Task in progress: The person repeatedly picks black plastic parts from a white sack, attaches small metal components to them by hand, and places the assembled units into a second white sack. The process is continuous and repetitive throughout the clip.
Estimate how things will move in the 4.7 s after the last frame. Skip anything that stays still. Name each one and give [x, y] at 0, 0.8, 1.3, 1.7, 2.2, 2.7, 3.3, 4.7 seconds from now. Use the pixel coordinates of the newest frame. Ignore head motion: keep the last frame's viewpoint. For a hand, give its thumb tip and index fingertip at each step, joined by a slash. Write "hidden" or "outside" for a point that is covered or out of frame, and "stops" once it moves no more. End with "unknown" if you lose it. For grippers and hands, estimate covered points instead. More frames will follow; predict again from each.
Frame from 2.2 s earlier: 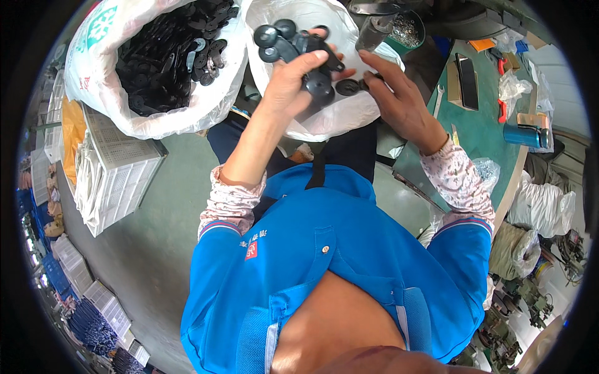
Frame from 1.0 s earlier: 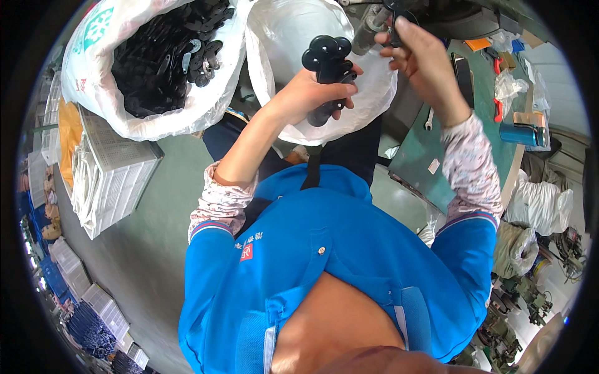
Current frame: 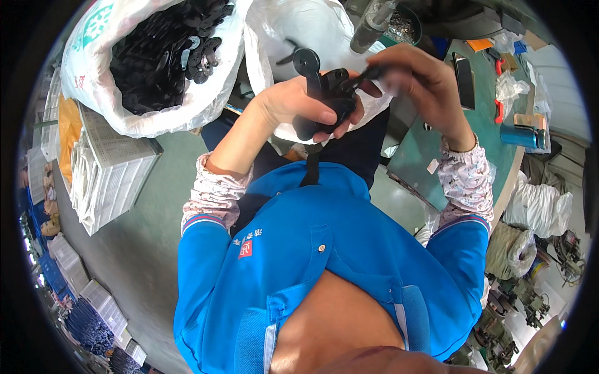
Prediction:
bunch of black plastic parts: [323, 93] [316, 56] [318, 45] [316, 40] [314, 54] [328, 58] [326, 76] hidden
black plastic hinged part: [365, 77] [400, 18] [416, 61] hidden hidden hidden hidden hidden
black plastic hinged part: hidden hidden hidden [365, 57] [406, 21] hidden hidden hidden
black plastic hinged part: hidden hidden hidden hidden hidden [345, 96] [384, 49] hidden
left hand: [336, 120]/[375, 94] [324, 38]/[331, 28] [323, 55]/[326, 36] [336, 63]/[330, 44] [320, 32]/[320, 18] [342, 52]/[348, 37] [332, 57]/[355, 45] [315, 75]/[302, 53]
right hand: [389, 78]/[375, 53] [394, 36]/[384, 33] [405, 59]/[401, 46] [377, 59]/[369, 41] outside [365, 102]/[350, 93] [400, 49]/[388, 33] [359, 114]/[355, 102]

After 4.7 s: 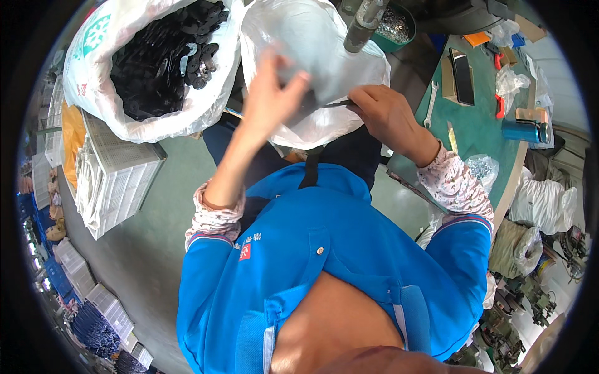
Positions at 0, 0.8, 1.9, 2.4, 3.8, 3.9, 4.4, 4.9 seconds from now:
bunch of black plastic parts: hidden hidden hidden hidden [166, 41] [163, 44] [170, 62] [179, 72]
black plastic hinged part: [341, 104] [356, 76] [356, 136] [342, 139] [337, 127] [332, 127] [258, 105] [208, 79]
left hand: [308, 76]/[295, 55] [332, 126]/[341, 103] [210, 36]/[209, 4] [202, 40]/[211, 16] [145, 38]/[147, 32] [140, 43]/[146, 35] [156, 69]/[155, 57] [169, 78]/[165, 67]
right hand: [355, 113]/[350, 101] [368, 74]/[366, 69] [353, 138]/[353, 126] [337, 144]/[336, 129] [344, 135]/[339, 125] [341, 134]/[334, 124] [265, 103]/[257, 104] [209, 80]/[214, 78]

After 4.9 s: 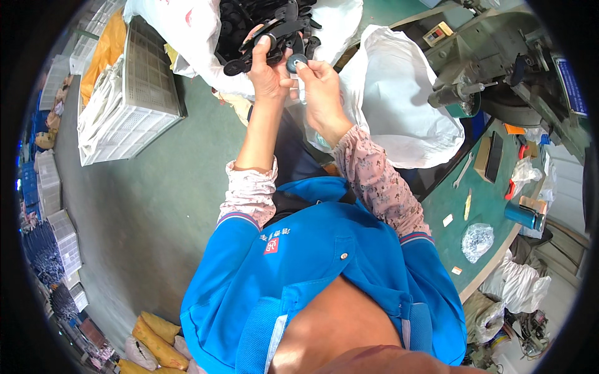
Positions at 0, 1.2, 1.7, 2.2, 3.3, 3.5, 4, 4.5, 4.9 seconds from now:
bunch of black plastic parts: [273, 39] [386, 70] [388, 94] [387, 97] [386, 97] [387, 98] [390, 122] [395, 141] [398, 153]
black plastic hinged part: [297, 62] [472, 77] hidden hidden hidden hidden hidden hidden hidden
black plastic hinged part: hidden hidden hidden hidden hidden hidden [441, 98] [437, 111] [418, 124]
left hand: [262, 39]/[260, 27] [362, 54]/[379, 44] [377, 81]/[392, 73] [379, 80]/[395, 76] [372, 80]/[388, 77] [372, 82]/[388, 79] [389, 115]/[404, 110] [397, 135]/[409, 134] [401, 158]/[412, 152]
right hand: [299, 64]/[301, 64] [489, 77]/[482, 73] [430, 119]/[430, 100] [423, 122]/[426, 110] [422, 119]/[427, 104] [422, 116]/[425, 104] [443, 110]/[448, 101] [439, 128]/[444, 117] [421, 133]/[424, 119]

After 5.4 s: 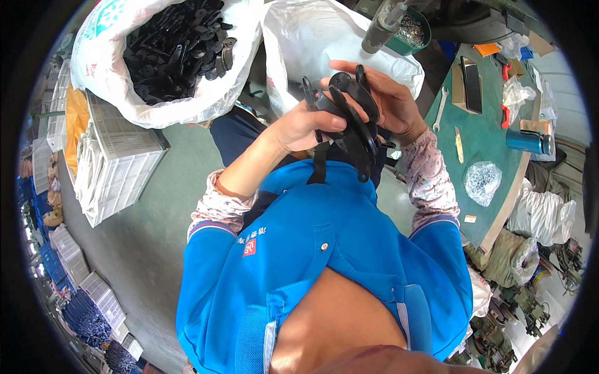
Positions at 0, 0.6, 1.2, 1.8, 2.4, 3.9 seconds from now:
bunch of black plastic parts: [344, 122] [323, 97] [332, 82] [323, 62] [346, 86] [354, 80]
black plastic hinged part: [363, 90] [398, 52] [410, 32] [415, 23] [408, 79] hidden
left hand: [339, 124]/[362, 114] [320, 95]/[340, 85] [333, 74]/[348, 69] [311, 47]/[336, 45] [350, 82]/[356, 78] [363, 82]/[370, 76]
right hand: [374, 70]/[338, 65] [404, 55]/[391, 44] [422, 25]/[414, 10] [398, 54]/[390, 34] [407, 73]/[388, 60] [365, 79]/[366, 65]

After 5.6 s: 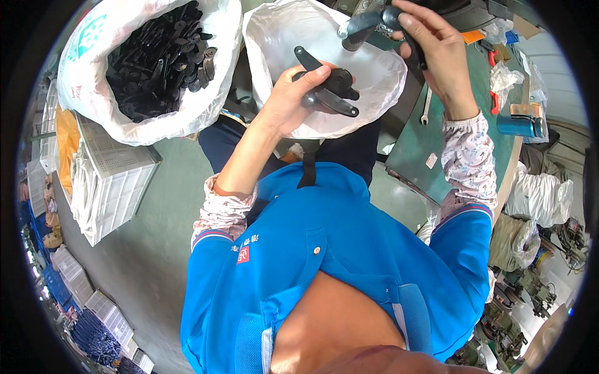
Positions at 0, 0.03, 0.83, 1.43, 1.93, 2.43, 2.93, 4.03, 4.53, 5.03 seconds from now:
bunch of black plastic parts: [327, 86] [324, 86] [321, 72] [331, 78] [339, 93] hidden hidden hidden hidden hidden
black plastic hinged part: [388, 21] [388, 15] [392, 13] [349, 49] hidden hidden hidden hidden hidden hidden
black plastic hinged part: hidden hidden hidden hidden [354, 79] [400, 15] hidden hidden hidden hidden
black plastic hinged part: hidden hidden hidden hidden hidden [330, 74] [341, 60] [399, 12] [392, 4] hidden
left hand: [324, 66]/[339, 70] [323, 65]/[338, 69] [311, 53]/[329, 51] [336, 76]/[343, 69] [352, 91]/[352, 88] [328, 72]/[327, 61] [333, 69]/[330, 54] [336, 75]/[348, 67] [228, 83]/[225, 70] [214, 82]/[202, 66]
right hand: [409, 21]/[397, 10] [409, 8]/outside [382, 21]/[374, 14] [370, 58]/[370, 46] [360, 76]/[343, 61] outside [349, 78]/[347, 61] outside [413, 18]/[401, 13] [361, 68]/[364, 42]

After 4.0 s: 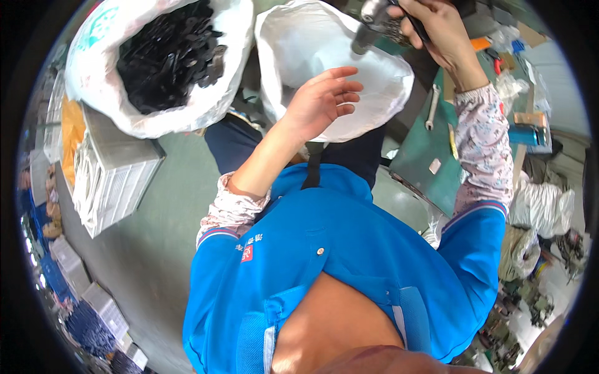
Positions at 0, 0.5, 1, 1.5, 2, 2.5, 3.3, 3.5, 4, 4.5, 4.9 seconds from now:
bunch of black plastic parts: hidden hidden hidden hidden hidden hidden hidden [197, 45] [170, 44] [184, 64] [189, 73]
left hand: [345, 78]/[357, 71] [237, 80]/[236, 67] [223, 78]/[213, 61] [213, 70]/[216, 29] [208, 69]/[213, 41] [207, 71]/[220, 46] [207, 61]/[208, 42] [199, 54]/[194, 35] [176, 37]/[173, 29] [168, 52]/[176, 44] [168, 61]/[181, 43]
right hand: outside [423, 25]/[412, 20] [370, 73]/[374, 47] [351, 130]/[350, 107] [346, 136]/[343, 120] [340, 141]/[335, 129] [329, 146]/[324, 134] [327, 144]/[322, 132] [326, 147]/[322, 134] [297, 121]/[291, 110] [248, 58]/[240, 53]

